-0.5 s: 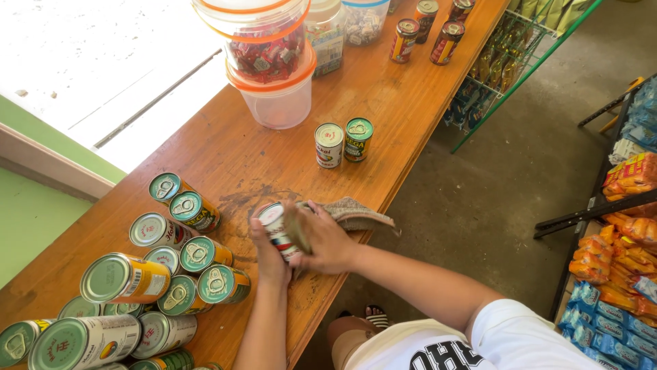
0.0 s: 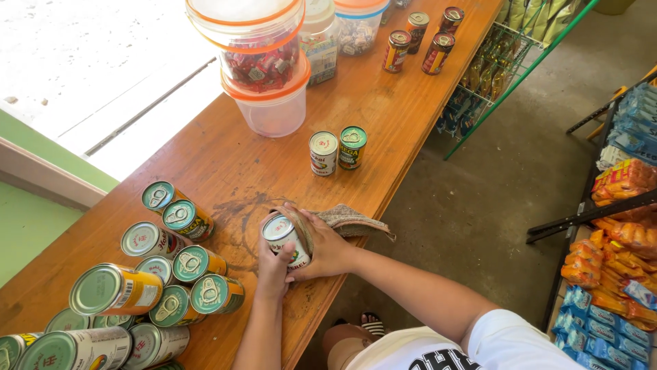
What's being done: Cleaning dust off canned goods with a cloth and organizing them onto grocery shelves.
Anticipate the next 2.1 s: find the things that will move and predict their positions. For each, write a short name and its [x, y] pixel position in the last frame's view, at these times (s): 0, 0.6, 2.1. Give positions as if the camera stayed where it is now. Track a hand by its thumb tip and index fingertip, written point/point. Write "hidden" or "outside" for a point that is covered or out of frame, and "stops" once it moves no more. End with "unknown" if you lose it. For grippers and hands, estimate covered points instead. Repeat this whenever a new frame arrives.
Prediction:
white-labeled can: [285, 241] [266, 235] [271, 225]
gray-brown cleaning cloth: [334, 220] [329, 226] [340, 239]
left hand: [297, 242]/[278, 211] [237, 230]/[275, 211] [255, 220]/[251, 218]
right hand: [289, 284]/[287, 205] [293, 255]/[280, 241] [303, 224]/[298, 214]

